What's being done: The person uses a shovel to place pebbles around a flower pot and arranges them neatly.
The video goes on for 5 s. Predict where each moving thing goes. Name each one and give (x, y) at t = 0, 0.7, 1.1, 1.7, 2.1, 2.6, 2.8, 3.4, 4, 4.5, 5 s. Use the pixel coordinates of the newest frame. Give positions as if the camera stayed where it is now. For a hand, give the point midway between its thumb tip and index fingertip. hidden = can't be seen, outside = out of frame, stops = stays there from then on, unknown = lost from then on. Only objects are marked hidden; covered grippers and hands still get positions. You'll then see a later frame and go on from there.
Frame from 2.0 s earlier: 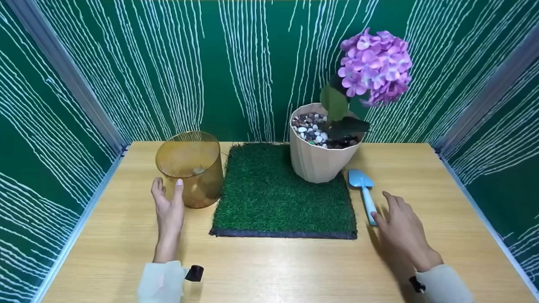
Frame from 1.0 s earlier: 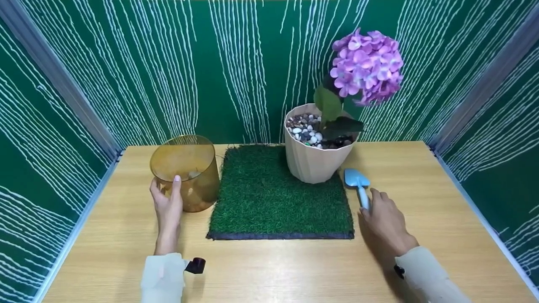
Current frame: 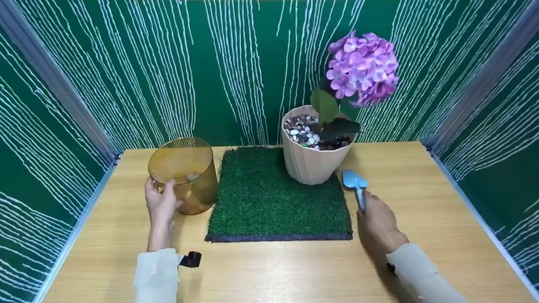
amber translucent plastic container: (184, 176) (184, 176) (184, 176) (181, 184) (180, 189) (176, 197) (174, 200) (170, 215) (168, 227) (169, 235) (174, 246)
small light blue shovel: (358, 189) (361, 192) (367, 189) (371, 188) (375, 186) (376, 188) (377, 187) (378, 188) (380, 203) (373, 204) (365, 211)
small glossy dark red pebble: hidden hidden hidden hidden hidden hidden hidden hidden hidden (162, 260) (166, 272)
left hand: (173, 176) (171, 176) (170, 178) (164, 184) (159, 186) (152, 195) (150, 198) (143, 211) (140, 223) (139, 233) (144, 244)
right hand: (371, 202) (378, 202) (383, 200) (389, 199) (393, 198) (399, 197) (400, 196) (403, 193) (403, 189) (397, 188) (385, 197)

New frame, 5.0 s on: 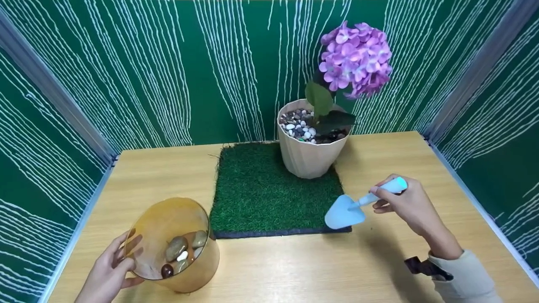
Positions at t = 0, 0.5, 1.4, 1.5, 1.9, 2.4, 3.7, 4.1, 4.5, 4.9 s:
amber translucent plastic container: (174, 245) (180, 256) (201, 263) (203, 263) (221, 262) (243, 260) (281, 251) (290, 247) (294, 246) (296, 246)
small light blue shovel: (362, 203) (360, 207) (353, 203) (352, 202) (348, 201) (343, 200) (321, 211) (303, 220) (289, 231) (283, 235)
small glossy dark red pebble: (167, 271) (172, 281) (190, 286) (192, 286) (206, 283) (222, 280) (253, 270) (261, 267) (265, 265) (269, 265)
large dark gray-brown pebble: hidden hidden (217, 292) (220, 292) (234, 293) (249, 293) (281, 283) (290, 279) (292, 278) (297, 278)
left hand: (144, 243) (151, 253) (176, 259) (180, 256) (195, 254) (218, 248) (258, 234) (266, 234) (270, 232) (273, 232)
right hand: (383, 189) (376, 190) (369, 190) (369, 189) (367, 187) (362, 187) (336, 199) (311, 209) (295, 219) (289, 228)

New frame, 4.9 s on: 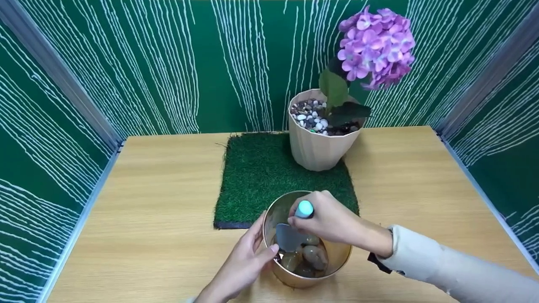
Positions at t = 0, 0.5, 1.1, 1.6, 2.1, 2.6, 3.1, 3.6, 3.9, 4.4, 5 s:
small light blue shovel: (294, 228) (292, 233) (295, 231) (295, 233) (293, 232) (294, 235) (297, 241) (303, 243) (308, 241) (321, 235) (328, 232)
small glossy dark red pebble: (278, 257) (278, 257) (278, 257) (278, 257) hidden hidden hidden (292, 272) (293, 271) (295, 268) (298, 264)
right hand: (300, 220) (298, 222) (303, 218) (303, 219) (300, 218) (303, 223) (304, 231) (309, 231) (317, 223) (337, 211) (350, 205)

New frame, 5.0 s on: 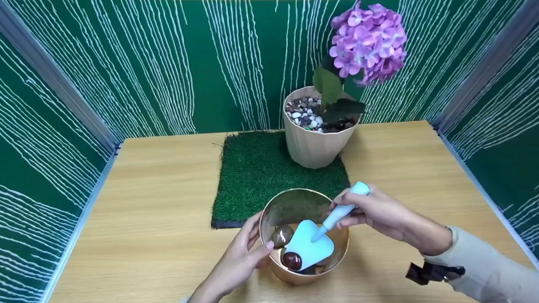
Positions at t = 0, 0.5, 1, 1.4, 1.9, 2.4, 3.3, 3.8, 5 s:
small light blue shovel: (323, 229) (335, 212) (351, 189) (362, 175) (369, 168) (365, 168) (367, 164) (379, 157) (355, 172)
small glossy dark red pebble: (292, 261) (302, 237) (314, 210) (323, 192) (330, 179) (329, 174) (321, 175) stops
right hand: (344, 201) (359, 187) (379, 166) (391, 153) (396, 150) (388, 155) (389, 153) (407, 141) (384, 151)

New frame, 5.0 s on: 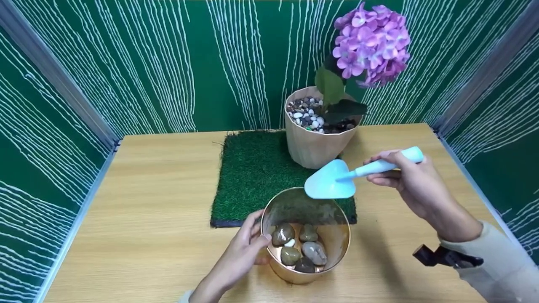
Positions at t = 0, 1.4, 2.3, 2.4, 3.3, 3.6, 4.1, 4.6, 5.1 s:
small light blue shovel: (356, 173) (323, 206) (310, 223) (307, 226) (298, 241) (296, 244) (300, 245) (302, 240) (303, 240)
right hand: (386, 153) (341, 187) (319, 212) (317, 215) (307, 234) (304, 239) (308, 243) (312, 235) (311, 233)

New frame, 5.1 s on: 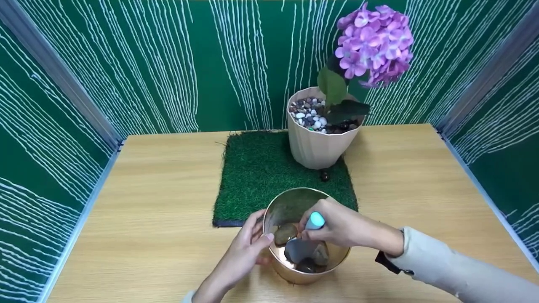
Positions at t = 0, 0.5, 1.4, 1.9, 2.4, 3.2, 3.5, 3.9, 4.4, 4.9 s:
small light blue shovel: (305, 240) (309, 243) (307, 239) (309, 237) (313, 236) (321, 233) (324, 231) (327, 228) (330, 229) (333, 228)
right hand: (313, 233) (314, 233) (315, 228) (317, 225) (322, 221) (334, 214) (338, 211) (343, 208) (347, 207) (350, 204)

